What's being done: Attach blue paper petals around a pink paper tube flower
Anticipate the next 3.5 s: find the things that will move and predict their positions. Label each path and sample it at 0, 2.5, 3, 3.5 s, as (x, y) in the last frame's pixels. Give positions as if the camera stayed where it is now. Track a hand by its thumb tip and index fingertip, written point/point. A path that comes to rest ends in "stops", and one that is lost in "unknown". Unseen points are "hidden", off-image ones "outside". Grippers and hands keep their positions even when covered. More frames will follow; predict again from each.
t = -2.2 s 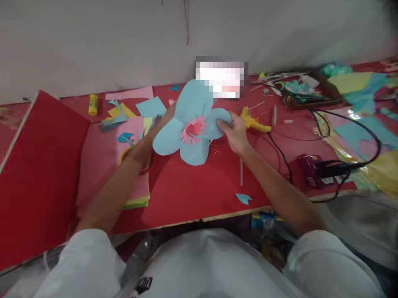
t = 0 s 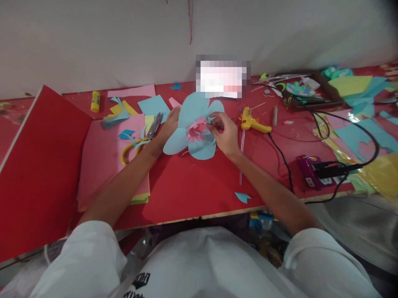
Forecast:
right hand: (207, 123)/(209, 119) (210, 94)/(204, 101) (214, 93)/(212, 101) (196, 108)/(199, 107)

